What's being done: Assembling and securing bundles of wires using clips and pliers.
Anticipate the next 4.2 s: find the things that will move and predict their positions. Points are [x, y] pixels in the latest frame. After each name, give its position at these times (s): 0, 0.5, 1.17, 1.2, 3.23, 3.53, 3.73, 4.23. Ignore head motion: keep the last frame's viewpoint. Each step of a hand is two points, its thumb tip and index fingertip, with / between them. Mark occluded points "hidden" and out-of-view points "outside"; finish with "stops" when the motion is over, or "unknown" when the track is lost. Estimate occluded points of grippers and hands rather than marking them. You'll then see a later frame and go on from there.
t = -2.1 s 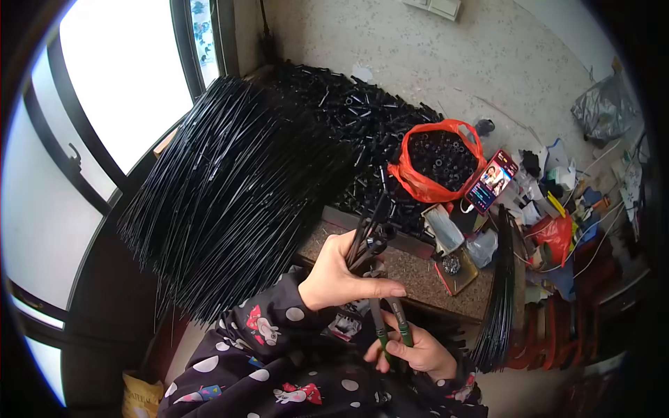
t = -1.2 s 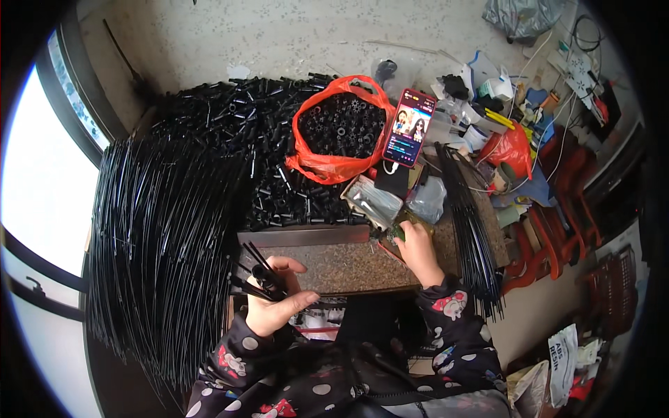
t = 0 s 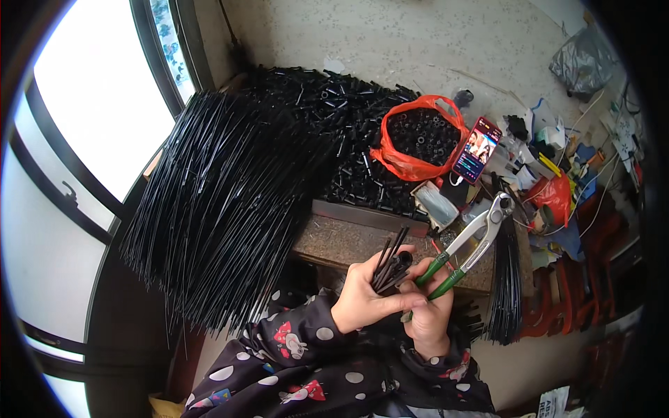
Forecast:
green-handled pliers: [465, 251] [465, 242] [378, 300] [379, 301] [421, 254] stops
bundle of black wire ribs with plastic hub: [389, 268] [384, 270] [344, 242] [346, 242] [448, 305] [429, 298] [415, 283] [433, 259]
left hand: [421, 302]/[411, 247] [405, 301]/[406, 238] [382, 273]/[371, 249] [379, 270]/[369, 248] [346, 281]/[364, 288] [360, 312]/[349, 311] [410, 280]/[416, 264] [431, 270]/[417, 257]
right hand: [407, 285]/[418, 273] [399, 277]/[416, 264] [396, 332]/[376, 319] [395, 333]/[377, 321] [577, 314]/[564, 283] [451, 290]/[449, 285] [426, 286]/[430, 275] [445, 261]/[444, 255]

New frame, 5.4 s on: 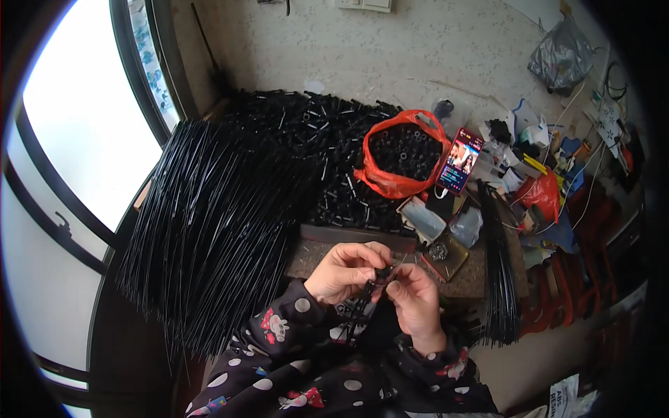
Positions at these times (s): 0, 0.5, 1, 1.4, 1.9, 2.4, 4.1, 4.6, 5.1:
green-handled pliers: [407, 274] [407, 274] [407, 274] [407, 274] [407, 274] [407, 274] [377, 305] [383, 304] [392, 301]
bundle of black wire ribs with plastic hub: [368, 293] [362, 317] [398, 285] [394, 289] [374, 308] [367, 293] [320, 283] [320, 282] [330, 286]
left hand: [372, 271]/[376, 266] [367, 285]/[375, 287] [384, 293]/[382, 286] [390, 300]/[382, 286] [375, 307]/[387, 298] [370, 296]/[372, 292] [342, 277]/[350, 265] [362, 303]/[353, 265] [373, 315]/[362, 271]
right hand: [395, 284]/[391, 275] [388, 300]/[390, 290] [401, 290]/[400, 272] [395, 295]/[399, 277] [374, 312]/[394, 270] [380, 304]/[391, 294] [399, 317]/[405, 293] [400, 324]/[407, 297] [408, 319]/[415, 297]

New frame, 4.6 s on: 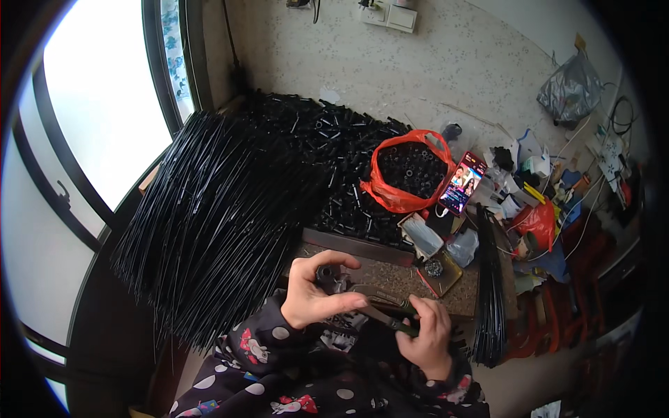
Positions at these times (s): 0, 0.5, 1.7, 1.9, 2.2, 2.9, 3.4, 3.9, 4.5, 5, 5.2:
green-handled pliers: [382, 308] [390, 306] [425, 251] [421, 257] [466, 250] [454, 297] [449, 321] [372, 317] [378, 315] [373, 315] [367, 323]
bundle of black wire ribs with plastic hub: [329, 278] [337, 283] [344, 282] [350, 280] [373, 291] [376, 309] [379, 305] [338, 275] stops
left hand: [368, 300]/[361, 265] [377, 313]/[368, 271] [376, 292]/[368, 263] [381, 292]/[375, 266] [398, 305]/[401, 275] [403, 318]/[386, 268] [401, 325]/[402, 276] [376, 297]/[370, 266] [373, 283]/[365, 267] [369, 288]/[359, 268] [368, 292]/[359, 274]
right hand: [396, 329]/[406, 303] [404, 326]/[413, 304] [438, 275]/[443, 266] [434, 276]/[438, 267] [433, 272]/[440, 269] [387, 310]/[402, 303] [382, 310]/[402, 302] [379, 348]/[367, 327] [379, 341]/[376, 317] [370, 341]/[372, 313] [365, 344]/[364, 319]

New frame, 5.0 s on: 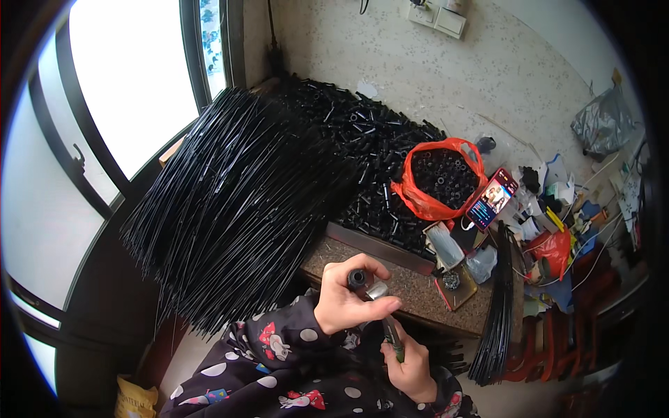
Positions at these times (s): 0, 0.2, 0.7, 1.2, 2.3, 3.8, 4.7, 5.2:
green-handled pliers: [388, 322] [381, 329] [382, 330] [405, 292] [434, 309] stops
bundle of black wire ribs with plastic hub: [359, 281] [360, 283] [358, 287] [344, 288] hidden hidden hidden hidden
bundle of thin black wire ribs: hidden hidden hidden hidden hidden [211, 162] [409, 92] [423, 179]
left hand: [395, 298]/[386, 275] [394, 302]/[385, 281] [396, 296]/[387, 285] [365, 292]/[372, 281] [248, 228]/[239, 216] [201, 185]/[192, 181] [414, 123]/[401, 118] [447, 226]/[433, 204]
right hand: [382, 348]/[388, 320] [376, 350]/[379, 326] [376, 348]/[379, 331] [403, 307]/[417, 302] [506, 303]/[512, 298] outside [420, 307]/[421, 295] [393, 285]/[413, 262]

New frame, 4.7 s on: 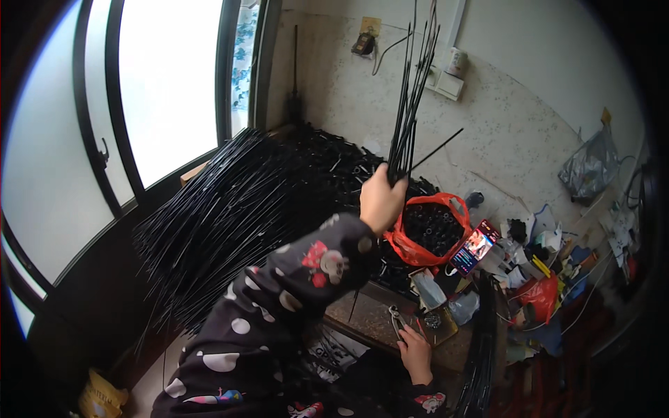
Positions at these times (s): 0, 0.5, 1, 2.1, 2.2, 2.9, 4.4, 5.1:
bundle of thin black wire ribs: [400, 152] [407, 226] [390, 288] [423, 271] [425, 271] [403, 267] [398, 262] [369, 313]
left hand: [402, 178]/[393, 174] [425, 264]/[414, 246] [382, 278]/[386, 270] [135, 271]/[144, 262] [132, 270]/[138, 263] [393, 291]/[396, 292] [410, 281]/[415, 278] [356, 335]/[363, 311]
right hand: [401, 343]/[402, 333] [376, 316]/[394, 297] [379, 332]/[374, 329] [414, 303]/[405, 297] [413, 305]/[404, 300] [390, 332]/[379, 330] [352, 348]/[354, 335] [437, 282]/[399, 275]

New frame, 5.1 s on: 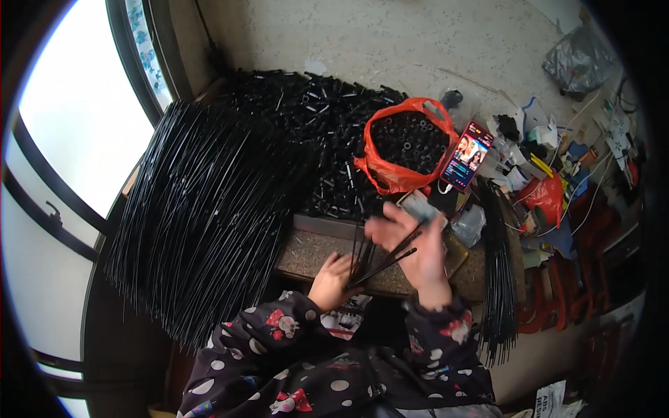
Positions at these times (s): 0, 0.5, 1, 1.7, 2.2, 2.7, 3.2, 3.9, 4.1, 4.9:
bundle of thin black wire ribs: [366, 266] [362, 263] [358, 263] [357, 272] [357, 254] [360, 253] [357, 273] [355, 262] [355, 266] [345, 280]
left hand: [360, 289]/[360, 262] [356, 305]/[366, 302] [358, 308]/[379, 293] [376, 303]/[389, 290] [377, 301]/[393, 292] [383, 270]/[391, 261] [388, 292]/[396, 277] [376, 305]/[385, 280] [357, 297]/[369, 252] [337, 311]/[353, 278]
right hand: [438, 217]/[389, 214] [381, 229]/[362, 230] [381, 261]/[364, 255] [371, 309]/[360, 276] [424, 222]/[426, 222] [408, 266]/[402, 252] [410, 289]/[403, 275] [389, 290]/[376, 271] [386, 312]/[372, 301] [409, 218]/[408, 215]

